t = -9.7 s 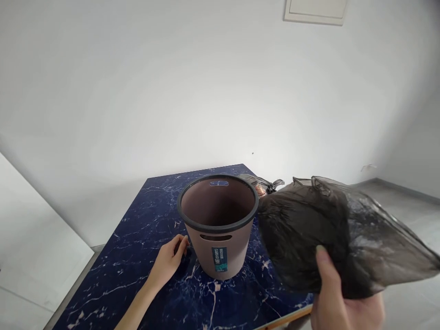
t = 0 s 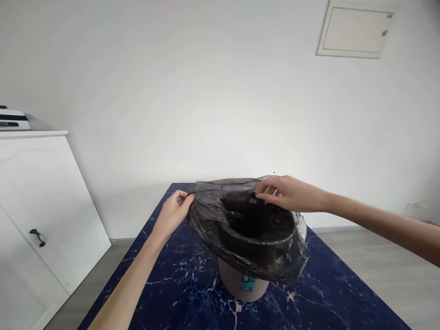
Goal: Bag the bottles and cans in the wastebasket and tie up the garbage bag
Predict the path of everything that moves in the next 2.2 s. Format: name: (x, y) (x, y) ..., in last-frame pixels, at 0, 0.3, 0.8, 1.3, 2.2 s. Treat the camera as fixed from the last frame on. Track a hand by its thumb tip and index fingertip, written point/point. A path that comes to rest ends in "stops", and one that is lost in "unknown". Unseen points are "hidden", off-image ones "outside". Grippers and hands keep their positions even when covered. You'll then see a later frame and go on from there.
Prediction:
left hand: (195, 194)/(190, 202) (203, 200)/(197, 198) (207, 204)/(205, 201) (219, 241)/(215, 217) (225, 284)/(217, 236)
right hand: (259, 197)/(257, 199) (258, 188)/(258, 191) (282, 195)/(271, 198) (306, 260)/(295, 251) (300, 279)/(290, 278)

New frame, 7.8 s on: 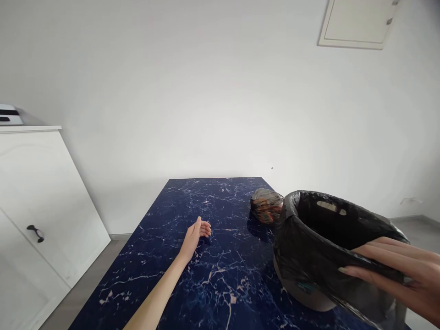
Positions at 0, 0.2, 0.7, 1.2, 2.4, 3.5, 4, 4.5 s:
brown plastic wastebasket: (327, 257) (325, 256) (329, 248) (331, 234) (337, 232) stops
empty black garbage bag: (333, 249) (334, 250) (336, 243) (337, 225) (343, 225) stops
left hand: (207, 222)/(209, 224) (207, 222)/(209, 225) (208, 222)/(211, 228) (206, 221)/(212, 231) (216, 229)/(216, 237) stops
right hand: (352, 269)/(353, 258) (349, 266)/(349, 258) (351, 258)/(346, 244) (353, 234)/(346, 220) (237, 258)/(236, 239) (236, 231)/(234, 222) stops

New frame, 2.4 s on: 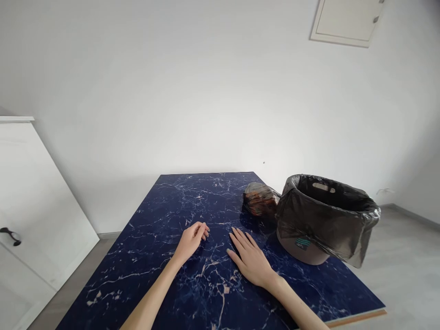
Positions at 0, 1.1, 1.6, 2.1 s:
right hand: (228, 251)/(227, 233) (228, 225)/(226, 217) stops

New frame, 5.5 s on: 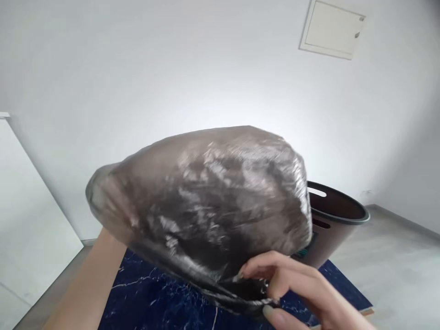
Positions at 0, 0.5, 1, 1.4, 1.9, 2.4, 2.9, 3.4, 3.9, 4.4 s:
empty black garbage bag: (206, 211) (187, 256) (194, 262) (207, 262) (202, 284) (208, 305) (211, 302) (209, 295) stops
right hand: (267, 308)/(273, 308) outside (220, 270)/(208, 259) (226, 267)/(222, 244) outside/(241, 296) (257, 291)/(265, 312) (247, 281)/(256, 295) (219, 295)/(213, 262) (224, 280)/(220, 256) (223, 279)/(220, 256)

